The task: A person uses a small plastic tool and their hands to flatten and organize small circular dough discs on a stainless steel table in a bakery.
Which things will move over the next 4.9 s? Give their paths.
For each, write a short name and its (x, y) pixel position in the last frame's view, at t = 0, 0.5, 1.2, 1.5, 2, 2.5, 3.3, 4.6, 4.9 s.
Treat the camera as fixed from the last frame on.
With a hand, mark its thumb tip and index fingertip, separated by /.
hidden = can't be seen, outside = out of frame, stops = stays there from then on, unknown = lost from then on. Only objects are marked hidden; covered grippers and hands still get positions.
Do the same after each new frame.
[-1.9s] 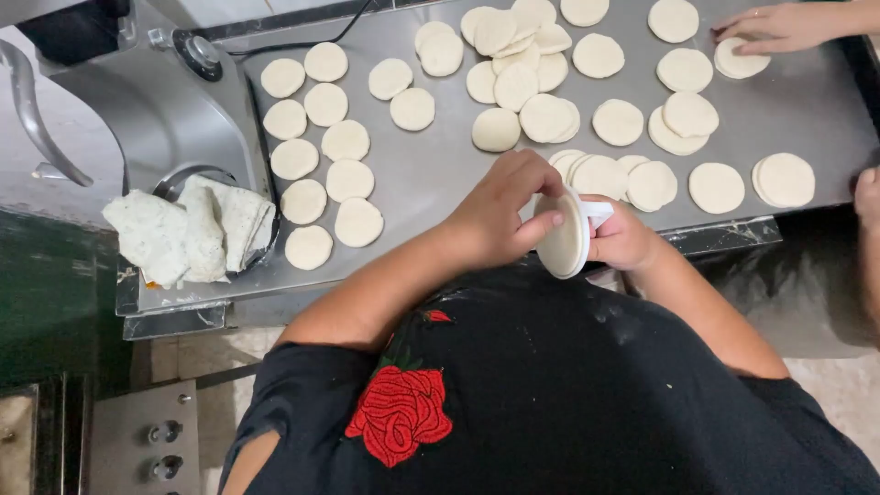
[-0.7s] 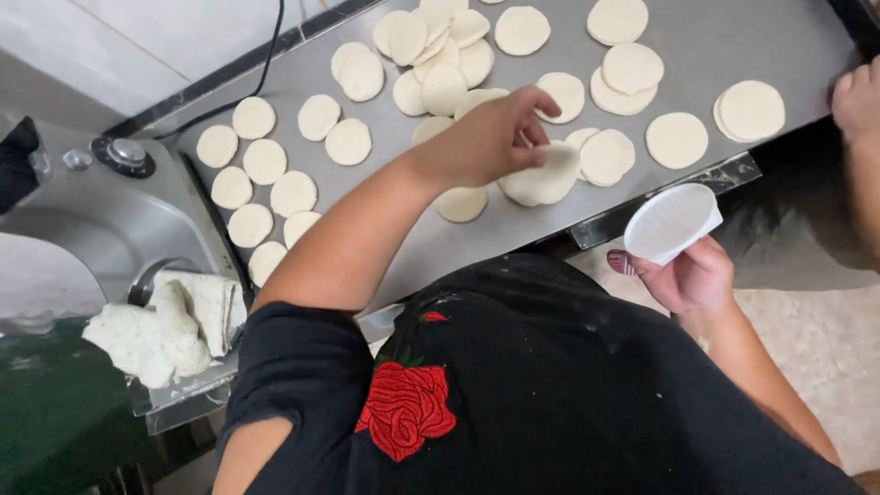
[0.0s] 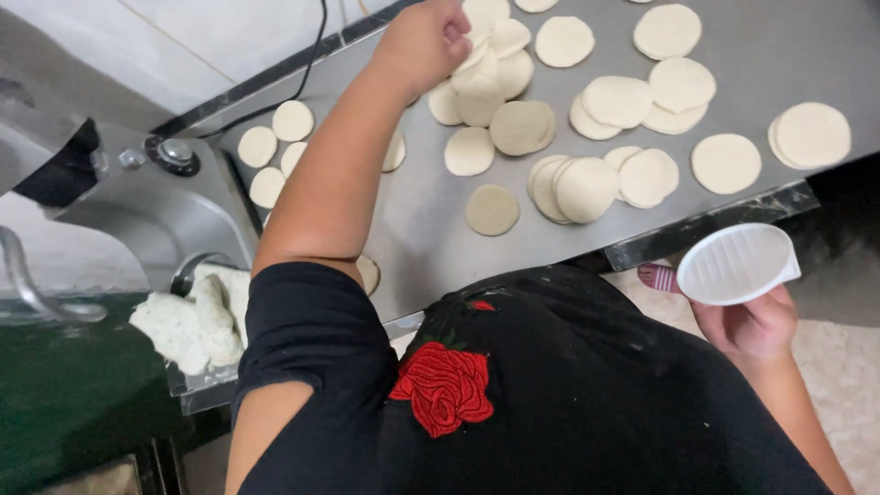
white plastic dough press: (737, 264) (691, 250) (690, 251) (565, 234) (417, 254) (432, 268) (438, 270) (552, 240) (552, 258)
round dough disc: (399, 83) (399, 83) (426, 172) (418, 256) hidden hidden hidden (527, 263) (533, 275)
left hand: (461, 46)/(462, 38) (379, 85)/(374, 75) (419, 165)/(417, 176) (421, 292)/(416, 270) (412, 265)/(394, 252) (402, 248)/(411, 252) (413, 238)/(405, 234) (485, 287)/(484, 263) (504, 283)/(496, 271)
right hand: (739, 282)/(727, 260) (702, 276)/(685, 235) (682, 274)/(692, 234) (558, 260)/(592, 252) (433, 266)/(431, 247) (445, 260)/(436, 241) (452, 267)/(450, 241) (551, 239)/(540, 250) (549, 247)/(542, 269)

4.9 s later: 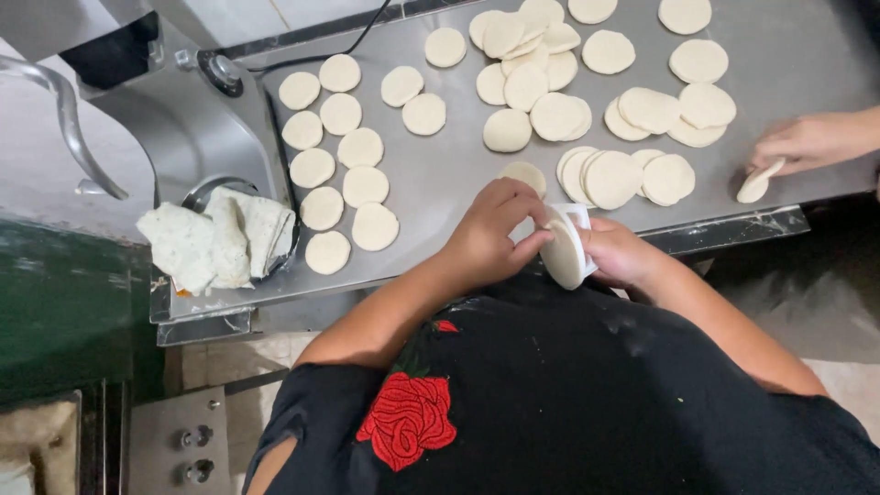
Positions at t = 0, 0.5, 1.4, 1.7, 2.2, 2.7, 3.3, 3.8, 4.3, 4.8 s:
white plastic dough press: (576, 239) (589, 238) (779, 246) (769, 240) (643, 209) (545, 244) (513, 243) (431, 231) (435, 248) (437, 243)
round dough disc: (560, 249) (578, 257) (696, 124) (673, 123) stops
round dough disc: (374, 227) (374, 227) (374, 227) (374, 227) (374, 227) (374, 226) (434, 221) hidden hidden hidden
left hand: (550, 232)/(544, 219) (581, 250)/(570, 220) (687, 120)/(699, 113) (642, 210)/(646, 201) (424, 230)/(418, 219) (370, 220)/(351, 217) (421, 196)/(424, 171) (424, 244)/(410, 213) (421, 223)/(418, 226) (416, 210)/(422, 217)
right hand: (576, 228)/(564, 248) (590, 220)/(583, 244) (782, 241)/(767, 253) (771, 235)/(771, 242) (641, 225)/(668, 228) (538, 256)/(562, 263) (498, 264)/(527, 270) (431, 243)/(438, 227) (441, 255)/(446, 234) (445, 249)/(451, 226)

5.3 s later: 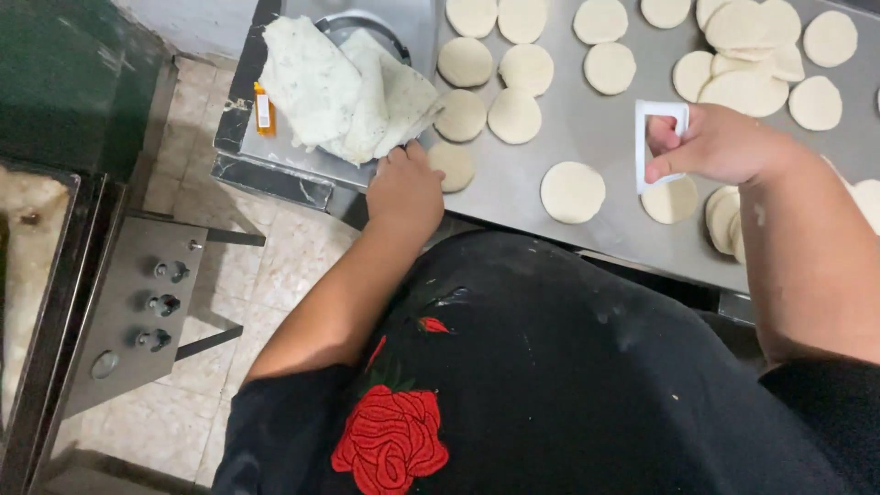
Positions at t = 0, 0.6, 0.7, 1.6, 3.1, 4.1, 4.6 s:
white plastic dough press: (655, 142) (548, 179) (514, 181) hidden (691, 165) (581, 146) (572, 152)
round dough disc: (451, 166) (496, 185) (482, 177) hidden (489, 185) stops
round dough disc: (514, 115) (514, 115) (514, 115) (514, 115) (592, 130) hidden hidden
left hand: (442, 174)/(410, 150) (483, 184)/(474, 152) (482, 192)/(483, 157) (467, 178)/(470, 189) (609, 100)/(612, 73) (571, 152)/(564, 116) (564, 152)/(566, 131)
right hand: (646, 182)/(685, 146) (551, 221)/(573, 193) (519, 223)/(536, 194) (503, 220)/(511, 198) (669, 201)/(717, 187) (598, 158)/(606, 139) (590, 161)/(583, 131)

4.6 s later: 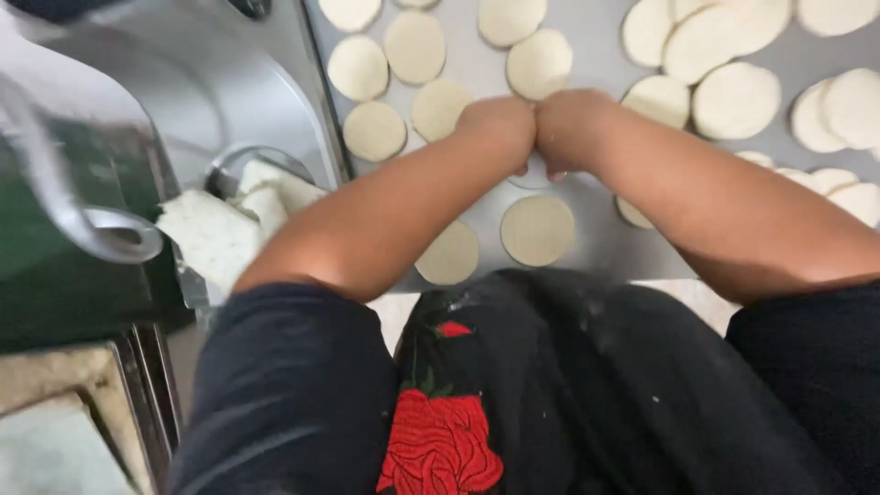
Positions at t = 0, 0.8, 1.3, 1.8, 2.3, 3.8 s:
white plastic dough press: (533, 173) (541, 154) (541, 154) (533, 159) (548, 52) (535, 64)
round dough disc: (539, 65) (547, 74) (542, 75) (541, 86) (541, 86) hidden
round dough disc: (512, 18) (525, 21) outside stops
left hand: (523, 181)/(521, 149) (538, 32)/(499, 15) outside (536, 178)/(521, 158) (538, 61)/(536, 41) (526, 84)/(519, 46)
right hand: (554, 182)/(541, 142) (545, 79)/(556, 42) (541, 73)/(550, 30) (533, 176)/(544, 147) (565, 94)/(571, 52) (553, 91)/(542, 64)

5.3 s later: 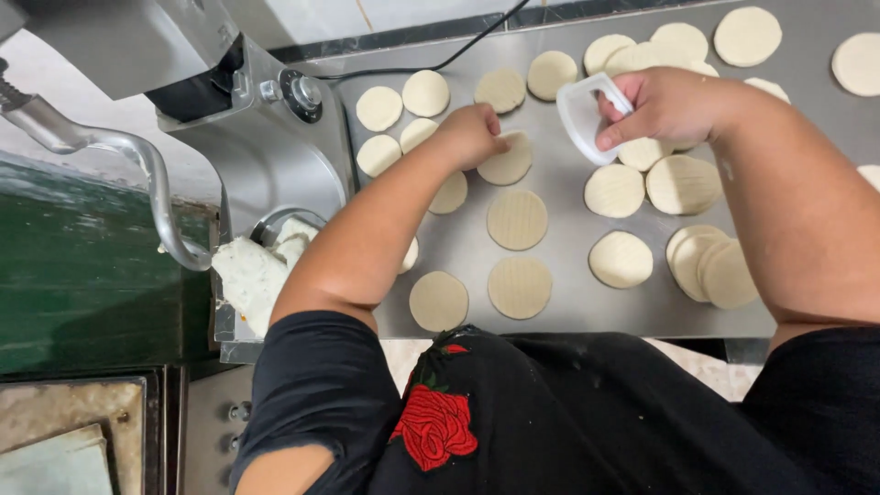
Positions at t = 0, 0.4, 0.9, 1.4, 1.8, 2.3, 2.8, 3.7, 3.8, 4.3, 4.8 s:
white plastic dough press: (593, 117) (587, 109) (497, 91) (504, 99) (509, 107) (512, 99) (515, 92) (499, 107) (505, 111) (526, 167) (448, 211)
round dough disc: (505, 158) (511, 153) (495, 144) stops
round dough disc: (448, 193) (448, 193) (448, 193) (448, 193) (448, 193) (448, 193) (445, 186) (439, 175) (438, 171) (449, 210) hidden
left hand: (508, 145)/(495, 137) (507, 150)/(498, 130) (479, 96)/(479, 73) (489, 105)/(489, 82) (496, 112)/(493, 92) unknown
right hand: (603, 149)/(630, 119) (593, 140)/(623, 114) (505, 103)/(501, 88) (520, 103)/(496, 85) (521, 110)/(517, 98) unknown

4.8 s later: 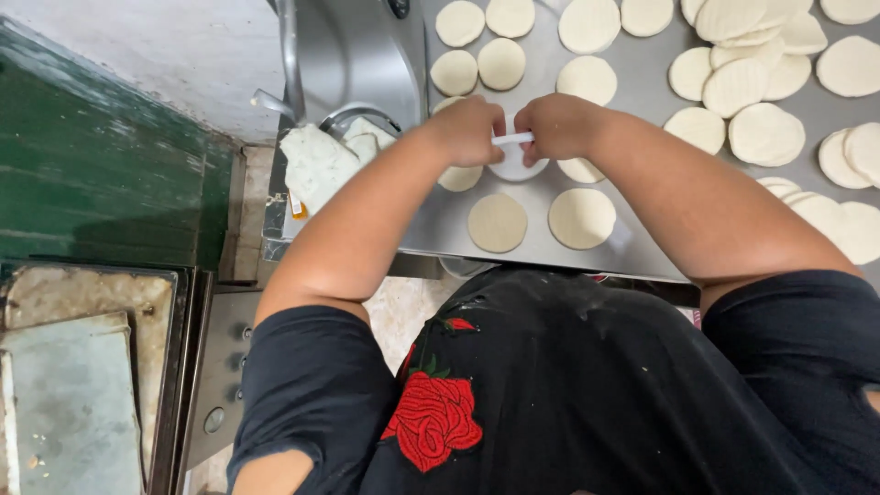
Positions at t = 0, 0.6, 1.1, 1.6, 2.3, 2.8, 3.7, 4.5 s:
white plastic dough press: (516, 151) (517, 168) (517, 163) (581, 82) (801, 258) (716, 227) (625, 207) (561, 155)
left hand: (498, 157)/(500, 137) (501, 169)/(493, 152) (509, 153)/(505, 143) (463, 143)/(462, 120) (474, 169)/(458, 146) (463, 164)/(450, 139) (403, 191)/(403, 166) (459, 197)/(452, 163)
right hand: (532, 161)/(534, 152) (529, 176)/(528, 157) (533, 167)/(520, 145) (580, 136)/(606, 111) (750, 278)/(798, 285) (683, 263)/(731, 260) (610, 246)/(644, 233) (550, 195)/(581, 182)

